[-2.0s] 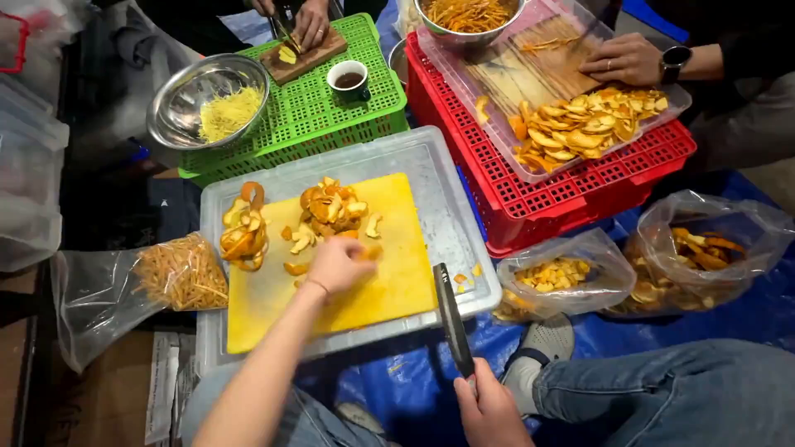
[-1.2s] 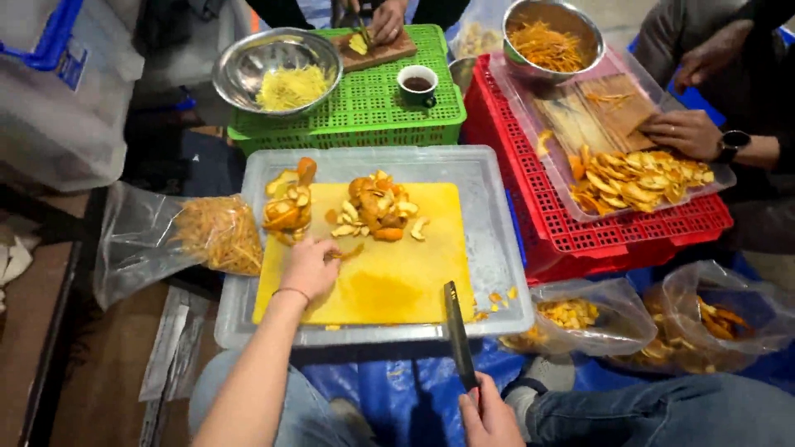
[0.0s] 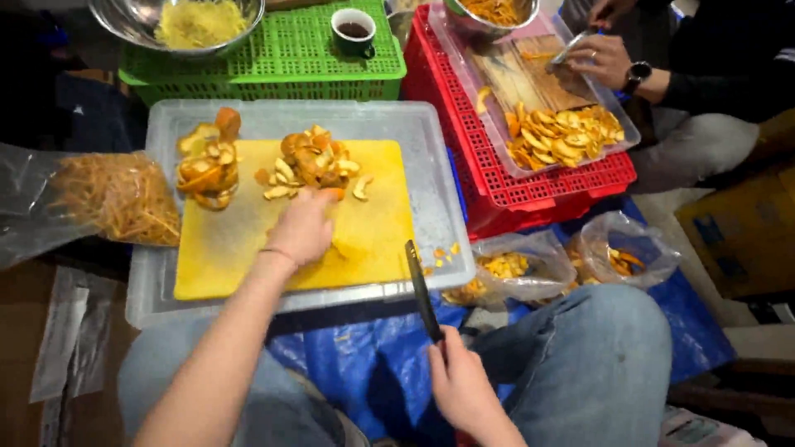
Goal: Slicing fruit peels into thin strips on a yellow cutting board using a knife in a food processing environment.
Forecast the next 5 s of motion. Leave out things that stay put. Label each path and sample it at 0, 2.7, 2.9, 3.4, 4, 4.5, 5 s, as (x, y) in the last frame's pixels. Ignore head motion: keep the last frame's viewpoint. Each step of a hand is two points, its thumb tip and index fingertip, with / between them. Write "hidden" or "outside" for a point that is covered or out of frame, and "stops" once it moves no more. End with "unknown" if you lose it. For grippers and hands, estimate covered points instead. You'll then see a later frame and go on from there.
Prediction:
knife with red handle: (425, 304) hidden (397, 300) (445, 294) (396, 295) (442, 303) (421, 300)
short orange peel strip: hidden hidden (363, 253) (360, 248) (358, 251) (341, 195) hidden
left hand: (325, 222)/(340, 194) (368, 260)/(352, 272) (363, 263)/(360, 260) (356, 253)/(350, 238) (354, 256)/(352, 254) (337, 206)/(328, 199) (260, 236)/(256, 226)
right hand: (429, 349)/(429, 339) (408, 333)/(403, 351) (404, 340)/(409, 343) (442, 332)/(442, 332) (406, 337)/(409, 341) (437, 338)/(441, 351) (423, 339)/(427, 353)

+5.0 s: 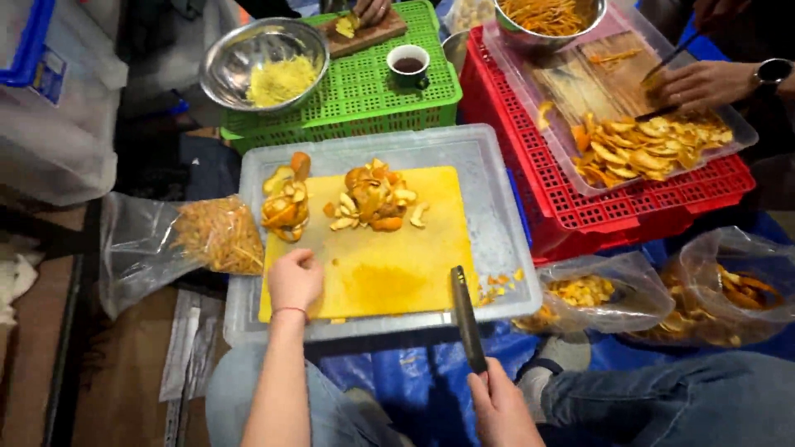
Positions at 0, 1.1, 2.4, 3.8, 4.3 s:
knife with red handle: (470, 330) (443, 314) (513, 340) (456, 336) (450, 334)
coiled bunch of orange peel: (286, 211) (286, 211) (286, 211) (322, 226) (317, 241)
left hand: (316, 263)/(314, 253) (326, 210)/(325, 217) (471, 270)/(474, 272) (309, 237)/(314, 234) (270, 139)/(261, 139)
right hand: (471, 372)/(475, 387) (430, 352)/(428, 356) (506, 376)/(505, 389) (462, 378)/(466, 392) (456, 377)/(460, 390)

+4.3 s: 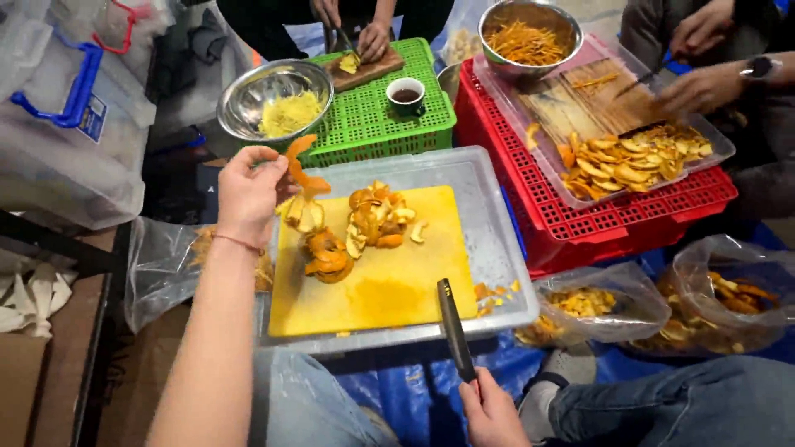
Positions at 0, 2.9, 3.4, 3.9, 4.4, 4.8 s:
knife with red handle: (456, 340) (503, 330) (494, 338) (507, 328) (550, 326) (553, 325)
curly peel with pale pith: (302, 186) (305, 205) stops
long orange peel strip: hidden (398, 259) (398, 259) (400, 253) (411, 259) (434, 258)
left hand: (286, 160)/(278, 161) (334, 346)/(303, 343) (437, 299)/(433, 278) (439, 263)/(440, 262) (438, 264)/(438, 267) (466, 276)/(466, 265)
right hand: (462, 382)/(467, 394) (517, 374)/(525, 369) (492, 378)/(491, 382) (507, 375)/(507, 380) (537, 367)/(536, 373) (539, 366)/(536, 370)

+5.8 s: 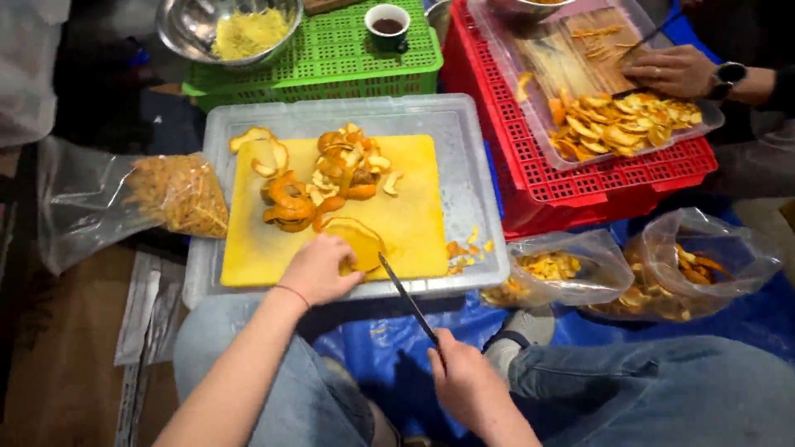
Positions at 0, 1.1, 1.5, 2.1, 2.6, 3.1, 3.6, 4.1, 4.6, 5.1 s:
knife with red handle: (415, 309) (400, 294) (413, 291) (460, 304) (401, 281) (390, 274) (438, 274) (475, 295) (426, 268) (417, 247)
long orange peel strip: (360, 227) (356, 218) (367, 210) (381, 216) (358, 221) (360, 220) (370, 212) (385, 226) (401, 217) (401, 218)
left hand: (363, 274)/(351, 267) (363, 271)/(365, 273) (324, 256)/(330, 248) (368, 262)/(382, 250) (343, 260)/(354, 259) (329, 258)/(332, 249) (331, 254)/(328, 240) (381, 207)/(380, 212) (391, 231)/(394, 232) (400, 235)/(399, 238)
right hand: (432, 352)/(437, 352) (424, 343)/(429, 343) (423, 334)/(431, 339) (471, 347)/(475, 347) (421, 315)/(433, 313) (408, 309)/(420, 307) (449, 313)/(450, 311) (478, 339)/(478, 344) (430, 311)/(440, 322) (440, 294)/(440, 292)

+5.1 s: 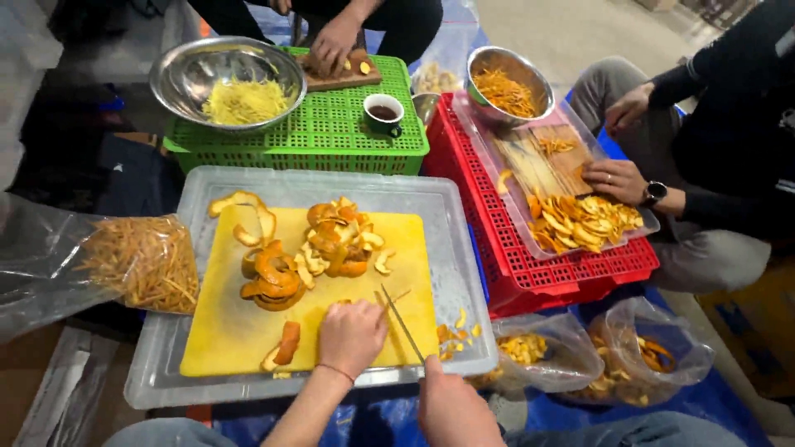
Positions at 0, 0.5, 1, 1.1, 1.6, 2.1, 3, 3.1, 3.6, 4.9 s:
knife with red handle: (409, 335) (404, 333) (418, 362) (424, 376) (391, 374) (389, 369) (383, 410) (381, 406) (448, 353) (380, 293)
long orange peel strip: (390, 302) (390, 311) (374, 311) (377, 317) (353, 324) (359, 315) (349, 352) (348, 351) hidden hidden
left hand: (387, 319)/(385, 322) (382, 326)/(377, 306) (364, 324)/(362, 324) (365, 328)/(363, 324) (347, 331)/(351, 310) (345, 319)/(355, 313) (347, 351)/(341, 347) (347, 352)/(342, 344) (318, 356)/(314, 353) (271, 289)/(242, 258)
right hand: (434, 390)/(432, 387) (413, 378)/(417, 385) (429, 410)/(437, 418) (432, 423)/(441, 434) (403, 429)/(412, 437) (400, 414)/(411, 428) outside outside (441, 399)/(448, 410) (413, 308)/(416, 302)

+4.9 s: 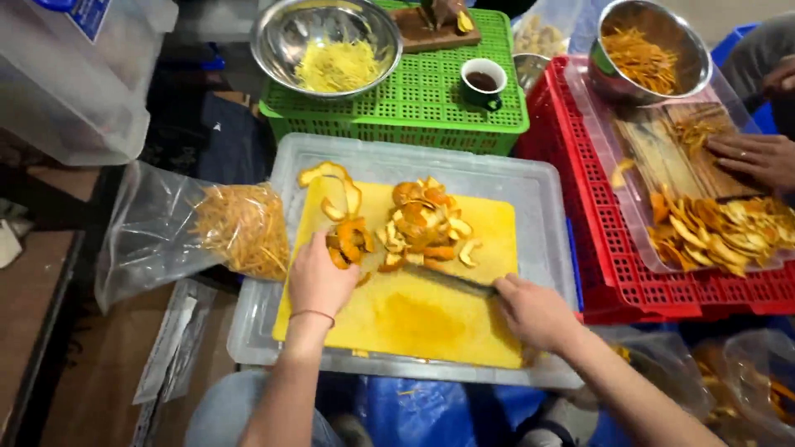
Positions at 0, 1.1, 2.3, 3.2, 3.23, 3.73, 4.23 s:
knife with red handle: (462, 284) (419, 302) (461, 356) (473, 307) (490, 293) (423, 370) (460, 336)
coiled bunch of orange peel: (349, 241) (327, 255) (316, 258) stops
curved orange peel piece: hidden (329, 214) (412, 315) (362, 299) (365, 302) (407, 320) (418, 305)
left hand: (355, 269)/(329, 233) (318, 225)/(314, 210) (401, 304)/(404, 294) (347, 306)/(343, 294) (348, 309)/(345, 296) (391, 336)/(390, 329) (390, 304)/(393, 291)
right hand: (497, 307)/(500, 300) (447, 321)/(460, 333) (509, 394)/(506, 396) (511, 344)/(513, 339) (516, 330)/(517, 324) (449, 434)/(444, 429) (478, 377)/(489, 399)

